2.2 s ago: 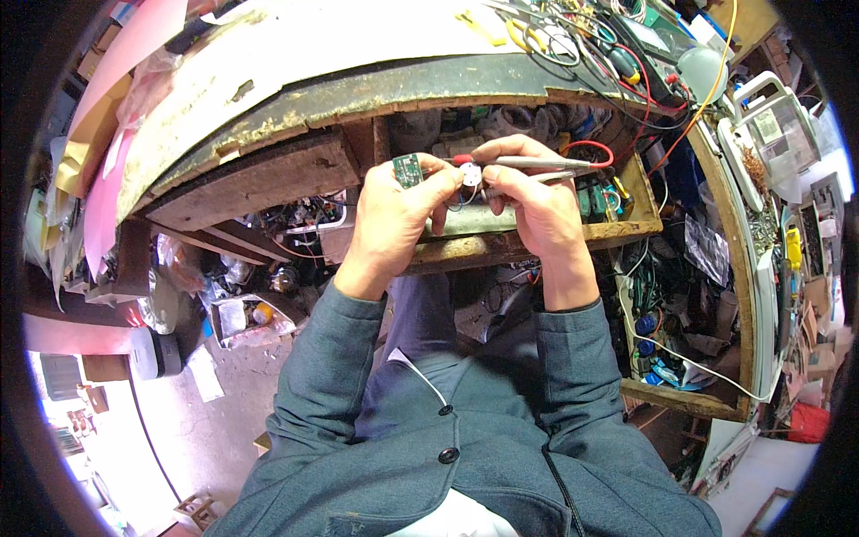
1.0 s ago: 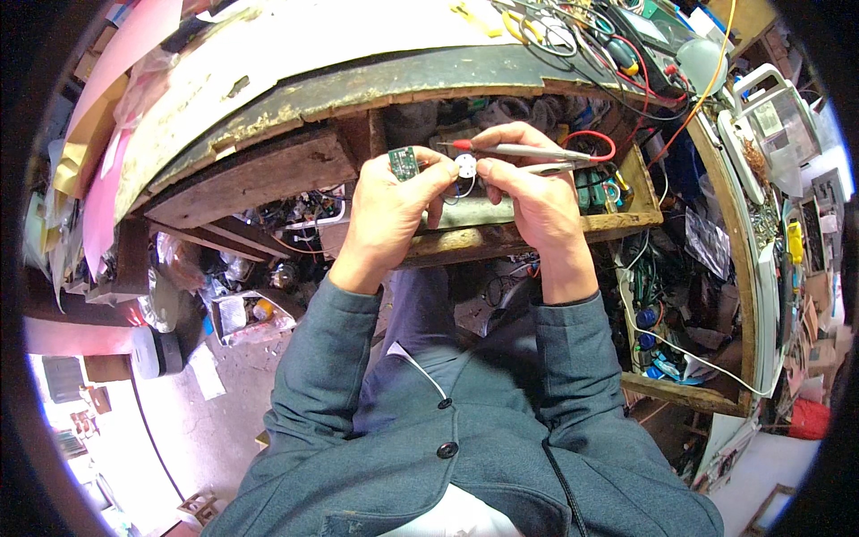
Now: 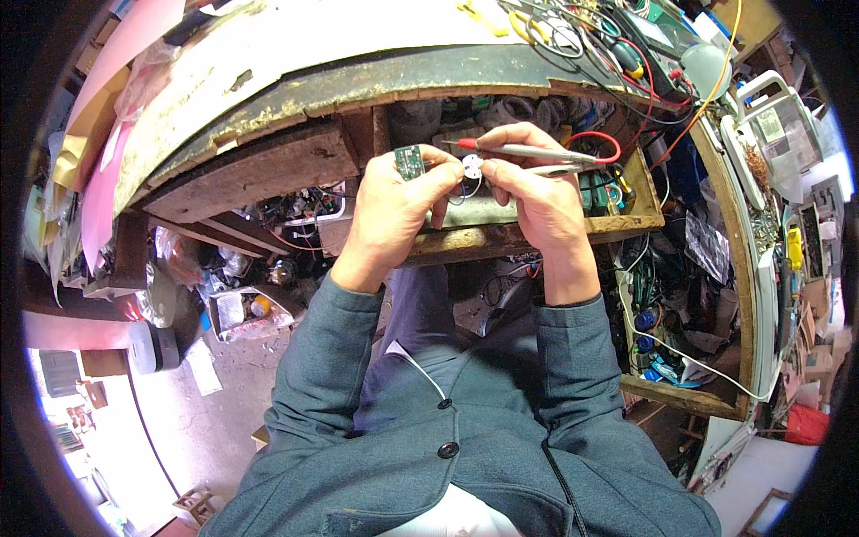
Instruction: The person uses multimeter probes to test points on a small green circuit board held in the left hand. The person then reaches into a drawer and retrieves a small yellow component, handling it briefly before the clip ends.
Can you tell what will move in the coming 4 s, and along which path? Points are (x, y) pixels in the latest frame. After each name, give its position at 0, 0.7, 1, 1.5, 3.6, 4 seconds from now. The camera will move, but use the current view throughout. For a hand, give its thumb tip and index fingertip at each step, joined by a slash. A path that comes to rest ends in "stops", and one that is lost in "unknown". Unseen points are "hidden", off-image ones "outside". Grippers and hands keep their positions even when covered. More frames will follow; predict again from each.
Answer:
right hand: (484, 163)/(483, 140) (484, 164)/(481, 141) (490, 163)/(484, 140) (489, 162)/(482, 141) (479, 161)/(472, 156) (478, 163)/(472, 159)

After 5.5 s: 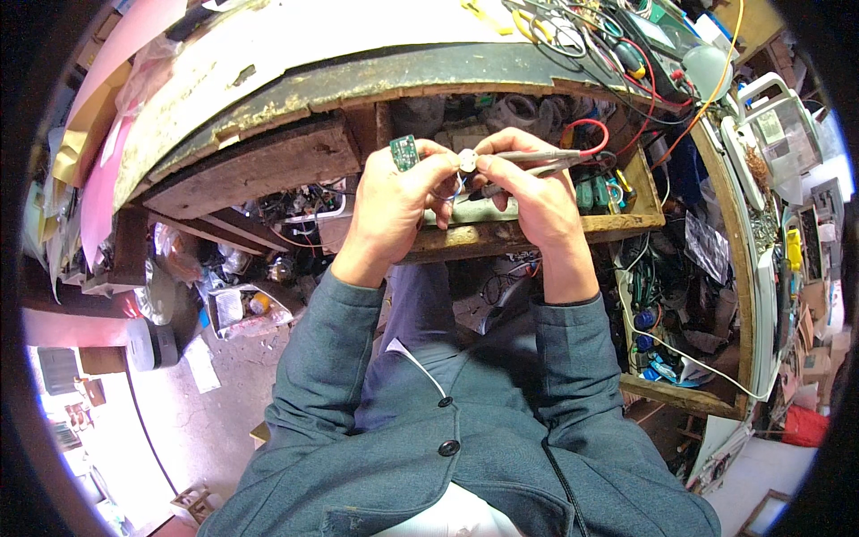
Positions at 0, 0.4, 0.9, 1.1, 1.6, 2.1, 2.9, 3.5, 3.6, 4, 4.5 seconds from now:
small green circuit board with wired round module: (404, 153) (409, 156) (412, 159) (406, 159) (410, 157) (416, 159) (412, 168) (406, 166) (402, 166) (400, 160) (408, 143)
red and black multimeter probes: (537, 158) (537, 158) (535, 161) (538, 157) (566, 146) (549, 150) (537, 151) (552, 150) (551, 149) (550, 147) (543, 142)
left hand: (454, 156)/(459, 172) (462, 158)/(462, 176) (462, 161)/(462, 179) (458, 158)/(458, 176) (459, 159)/(461, 170) (462, 171)/(465, 183) (461, 178)/(461, 192) (465, 168)/(459, 183) (463, 165)/(458, 178) (451, 169)/(451, 153) (443, 145)/(453, 132)
right hand: (477, 158)/(476, 158) (477, 158)/(477, 160) (476, 159)/(475, 162) (484, 151)/(475, 157) (567, 129)/(553, 116) (543, 127)/(530, 137) (527, 126)/(520, 148) (542, 126)/(532, 135) (540, 127)/(531, 136) (537, 128)/(531, 129) (516, 131)/(521, 132)

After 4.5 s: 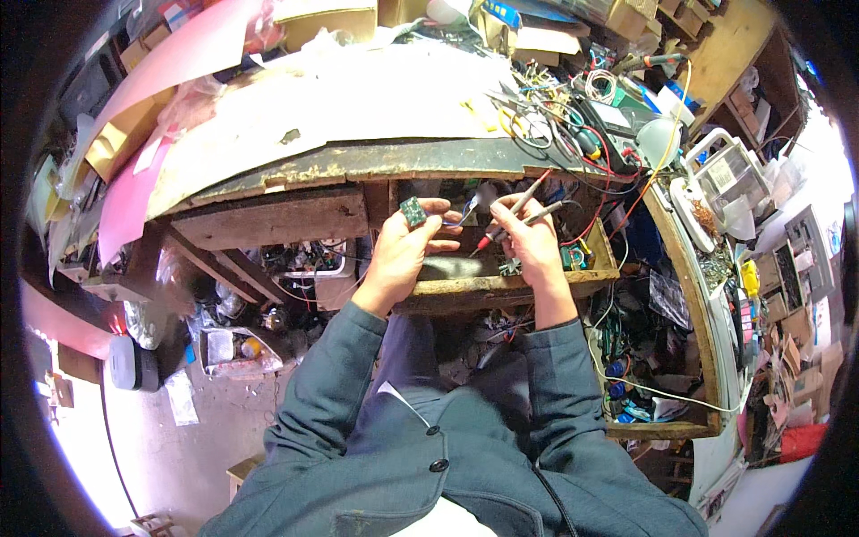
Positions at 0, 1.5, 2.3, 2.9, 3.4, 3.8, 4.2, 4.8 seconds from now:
small green circuit board with wired round module: (412, 212) (381, 266) (374, 311) (325, 324) (354, 315) (380, 317) (326, 326) (507, 284)
left hand: (439, 215)/(447, 206) (305, 189)/(328, 212) (361, 309)/(367, 296) (317, 312)/(322, 308) (353, 315)/(352, 309) (379, 318)/(382, 319) (341, 331)/(347, 316) (488, 317)/(511, 253)
right hand: (494, 206)/(498, 207) (392, 276)/(387, 251) (391, 316)/(389, 299) (389, 268)/(386, 258) (380, 274)/(384, 270) (391, 252)/(394, 247) (356, 319)/(374, 303) (490, 297)/(489, 273)

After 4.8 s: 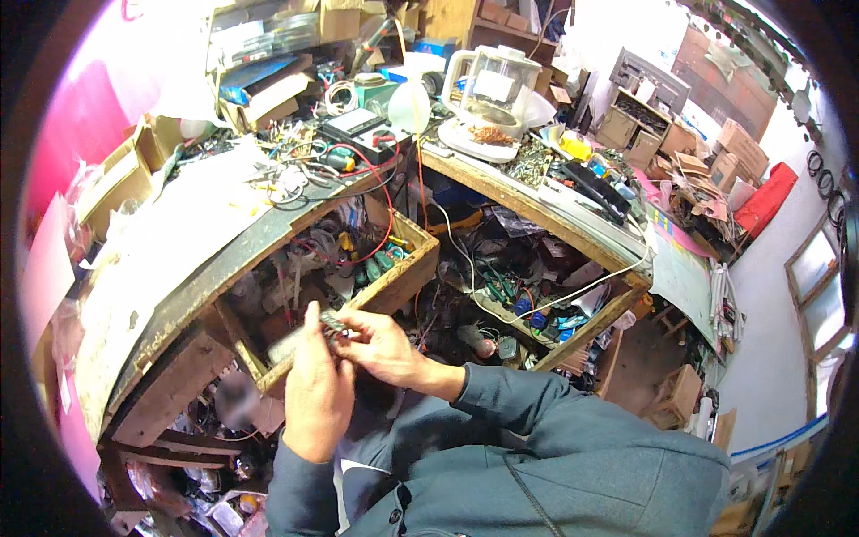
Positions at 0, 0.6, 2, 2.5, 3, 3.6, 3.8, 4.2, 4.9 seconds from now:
small green circuit board with wired round module: (333, 326) (547, 113) hidden hidden hidden hidden hidden hidden hidden
left hand: (339, 361)/(310, 304) (399, 294)/(389, 261) (408, 282)/(405, 274) stops
right hand: (330, 345)/(319, 326) (548, 103)/(544, 104) (541, 115)/(541, 112) (538, 104)/(541, 103) (539, 133)/(532, 134) (564, 107)/(560, 106) (551, 123)/(557, 119) (554, 120)/(559, 115) (535, 133)/(529, 124)

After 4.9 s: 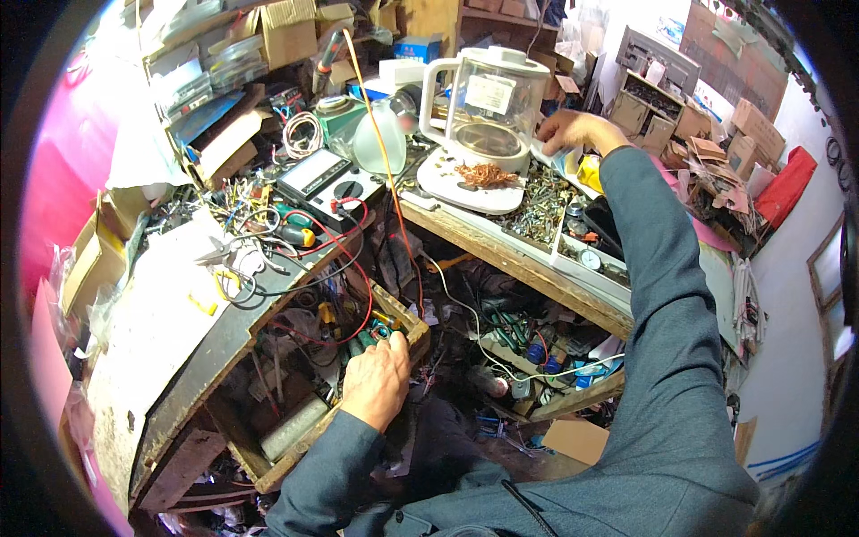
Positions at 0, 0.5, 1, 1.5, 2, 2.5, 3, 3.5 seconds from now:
right hand: (550, 151)/(543, 137) (553, 158)/(551, 151) (549, 136)/(546, 131) (521, 124)/(516, 118) (515, 113)/(518, 112) (517, 114)/(516, 109) (524, 108)/(527, 106) (524, 113)/(519, 108)

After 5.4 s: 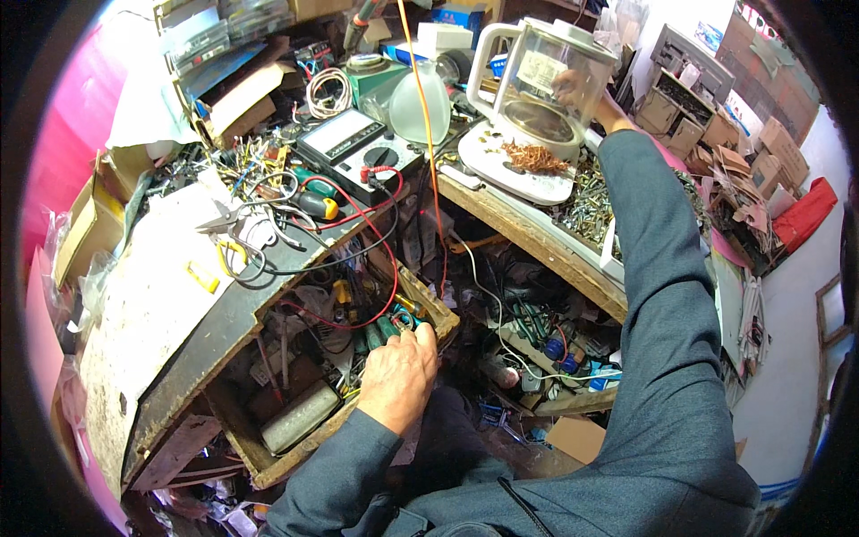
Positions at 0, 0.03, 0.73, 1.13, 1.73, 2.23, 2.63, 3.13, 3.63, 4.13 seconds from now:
small yellow screwdriver: (201, 277) (201, 277) (201, 277) (201, 277) (201, 277) (201, 277) (203, 263) (172, 217) (173, 15) (187, 24)
left hand: (425, 354)/(419, 350) (425, 354)/(419, 349) (423, 355)/(418, 346) (427, 350)/(423, 348) (444, 323)/(432, 323) (407, 372)/(385, 354) (405, 383)/(391, 356) (406, 389)/(397, 359) (411, 395)/(403, 385) (405, 398)/(411, 382)
right hand: (557, 96)/(553, 87) (558, 96)/(554, 87) (563, 95)/(558, 91) (581, 64)/(565, 74) (639, 20)/(631, 10) (293, 226)/(291, 217) (218, 287)/(219, 272) (182, 207)/(183, 192) (175, 8)/(174, 0) (196, 21)/(185, 21)

